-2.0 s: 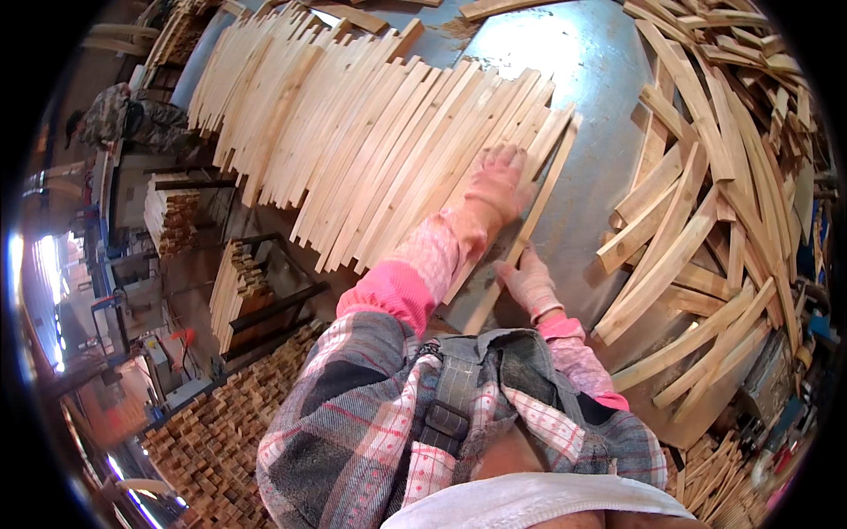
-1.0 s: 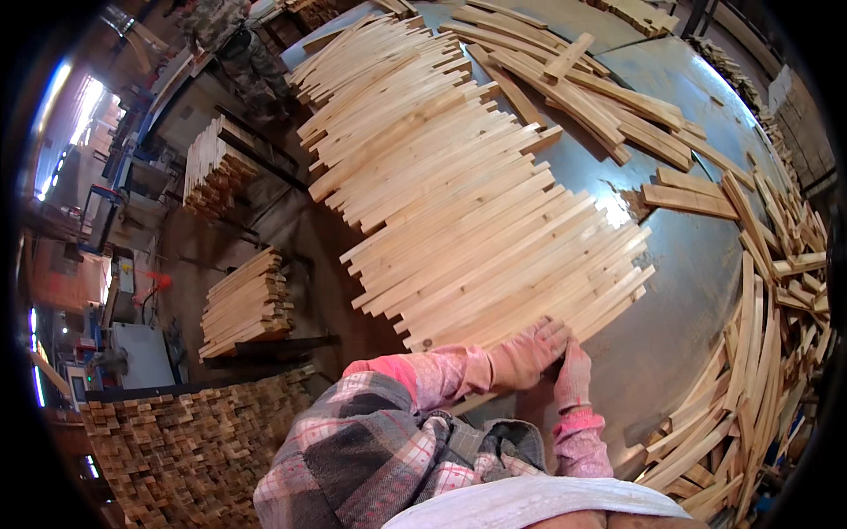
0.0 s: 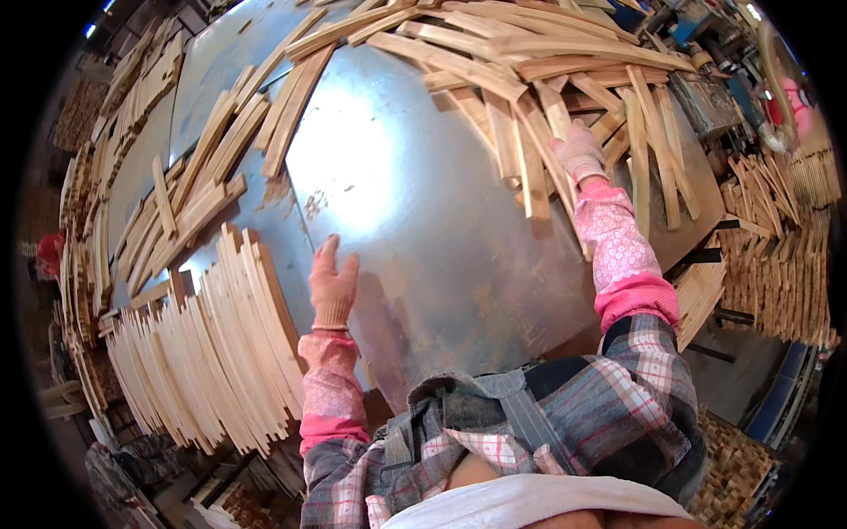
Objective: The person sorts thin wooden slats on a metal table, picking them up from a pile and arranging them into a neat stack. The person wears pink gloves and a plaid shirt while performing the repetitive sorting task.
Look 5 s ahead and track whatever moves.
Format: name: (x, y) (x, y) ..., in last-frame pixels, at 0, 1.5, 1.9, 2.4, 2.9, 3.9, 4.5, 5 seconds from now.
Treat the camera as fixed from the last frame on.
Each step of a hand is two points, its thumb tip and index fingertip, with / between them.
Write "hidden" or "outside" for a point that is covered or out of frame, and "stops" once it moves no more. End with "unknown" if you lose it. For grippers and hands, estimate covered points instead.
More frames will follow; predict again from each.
pale wooden slat: (502, 132) (400, 295) (380, 332) (309, 396) (337, 287) (335, 321) (308, 329) (303, 343)
knotty wooden slat: (531, 165) (424, 324) (400, 383) (351, 433) (378, 327) (384, 340) (362, 354) (337, 388)
pair of long wooden slats: (562, 139) (540, 267) (461, 225) (478, 284) (414, 272) (339, 301) (314, 315) (304, 330)
left hand: (354, 255)/(332, 239) (406, 340)/(405, 325) (391, 404)/(389, 377) (362, 479)/(353, 450) (391, 347)/(369, 344) (392, 353)/(345, 348) (342, 379)/(325, 368) (329, 376)/(304, 357)
right hand: (552, 146)/(571, 134) (545, 259)/(516, 250) (452, 236)/(466, 218) (498, 321)/(481, 295) (399, 275)/(399, 269) (369, 329)/(379, 300) (371, 349)/(368, 303) (388, 359)/(352, 325)

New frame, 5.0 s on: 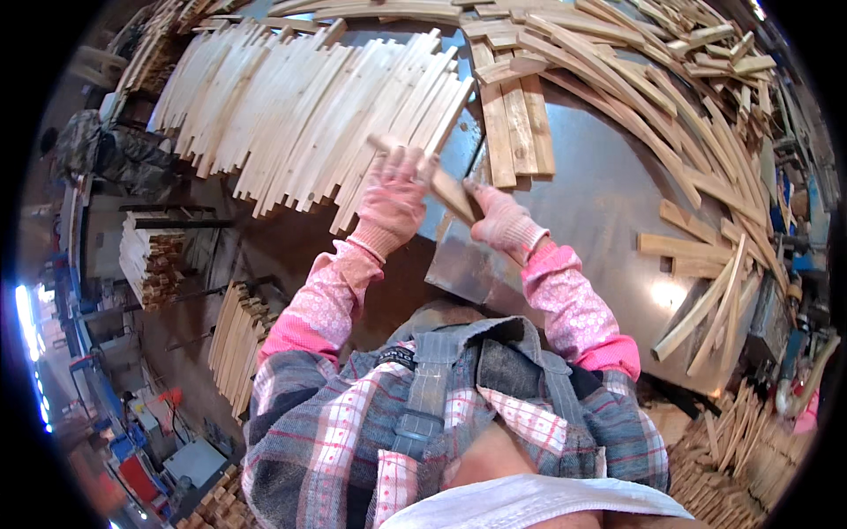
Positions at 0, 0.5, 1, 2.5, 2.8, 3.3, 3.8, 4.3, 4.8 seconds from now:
knotty wooden slat: (453, 196) (266, 114) (245, 103) (254, 100) stops
flat wooden slat: (495, 122) (495, 122) (504, 118) (442, 157) (447, 159) (431, 162) (435, 156) (435, 156) hidden
pair of pale wooden slats: hidden hidden (610, 162) (610, 162) (589, 148) (593, 172) (507, 206) (448, 164) (448, 160)
left hand: (420, 195)/(426, 158) (263, 159)/(255, 162) (218, 151)/(211, 155) (444, 176)/(437, 138) (443, 184)/(444, 150) (426, 188)/(432, 162) (430, 185)/(433, 155) (451, 180)/(442, 143) (450, 177)/(440, 146)
right hand: (478, 228)/(474, 180) (512, 166)/(547, 136) (482, 183)/(525, 160) (454, 235)/(465, 226) (578, 151)/(599, 138) (602, 223)/(607, 209) (502, 253)/(511, 242) (493, 172)/(519, 160) (557, 168)/(589, 135)

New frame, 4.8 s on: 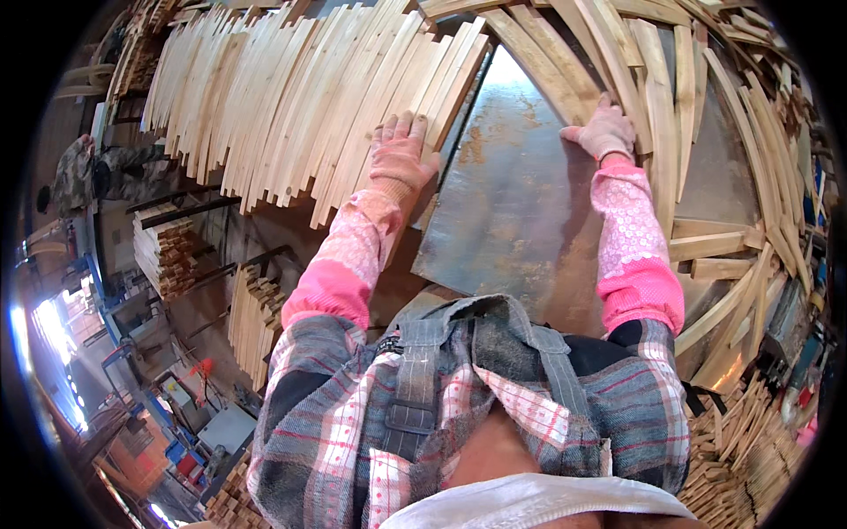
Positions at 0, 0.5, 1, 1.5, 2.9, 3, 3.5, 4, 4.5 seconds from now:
pair of wide wooden slats: (553, 66) (560, 155) (533, 166) (512, 164) (456, 129) (456, 129) (456, 129) (456, 129) hidden
pair of wooden slats: hidden hidden hidden hidden (542, 16) (545, 11) (518, 158) (472, 156) (453, 147)
bunch of wooden slats: hidden hidden hidden hidden (597, 95) (597, 95) (597, 95) (595, 109) (605, 114)
tan wooden slat: hidden hidden hidden hidden (633, 93) (633, 93) (633, 93) (633, 93) (648, 104)
left hand: (438, 155)/(425, 120) (541, 192)/(531, 176) (499, 209)/(483, 189) (493, 228)/(481, 177) (429, 226)/(420, 187) (429, 224)/(420, 186) (435, 221)/(427, 184) (483, 191)/(476, 148) (588, 169)/(577, 157)
right hand: (569, 138)/(608, 100) (537, 257)/(576, 228) (512, 225)/(509, 221) (504, 230)/(502, 229) (511, 73)/(560, 58) (510, 77)/(563, 62) (492, 232)/(505, 203) (575, 150)/(599, 161) (612, 145)/(598, 146)

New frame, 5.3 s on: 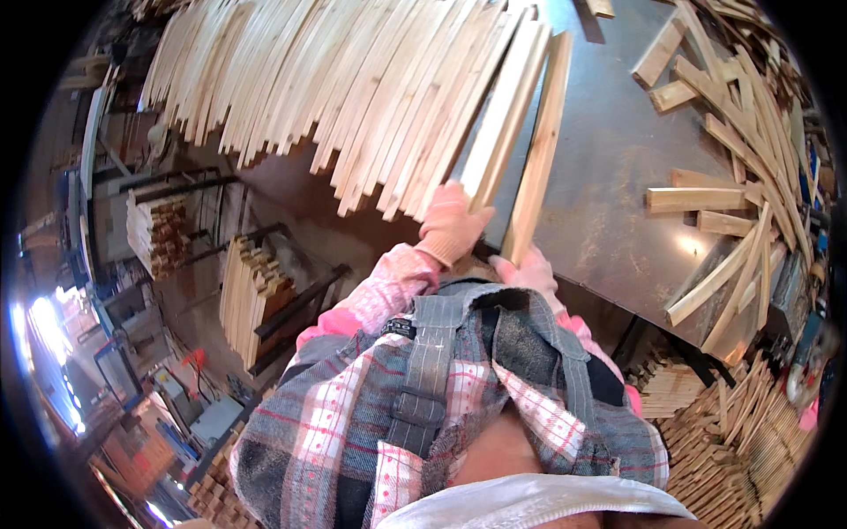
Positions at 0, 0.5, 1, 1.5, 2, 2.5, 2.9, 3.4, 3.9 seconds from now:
bunch of wooden slats: (500, 122) (484, 122) (513, 72) (513, 72) (513, 72) hidden hidden hidden hidden
tan wooden slat: (540, 148) (517, 128) (520, 107) (520, 107) (520, 107) (520, 107) hidden hidden hidden
light wooden slat: outside outside outside outside (662, 52) (581, 70) (549, 84) (540, 105) (540, 105)
long wooden slat: hidden hidden (724, 85) (724, 85) (722, 74) (655, 75) (561, 107) (554, 114) (554, 114)
brown wooden slat: hidden hidden hidden (733, 152) (733, 152) (733, 152) (733, 152) (686, 166) (610, 171)
left hand: (492, 212)/(464, 188) (438, 190)/(422, 160) (510, 147)/(496, 102) (504, 144)/(486, 103) (612, 83)/(600, 50) (569, 129)/(557, 109) (534, 159)/(522, 111) (533, 159)/(532, 115) (538, 157)/(533, 111)
right hand: (497, 260)/(511, 241) (482, 180)/(490, 170) (602, 26)/(632, 22) (625, 48)/(626, 45) (709, 132)/(728, 131) (633, 164)/(639, 139) (495, 212)/(515, 188) (654, 136)/(679, 170) (543, 218)/(582, 194)

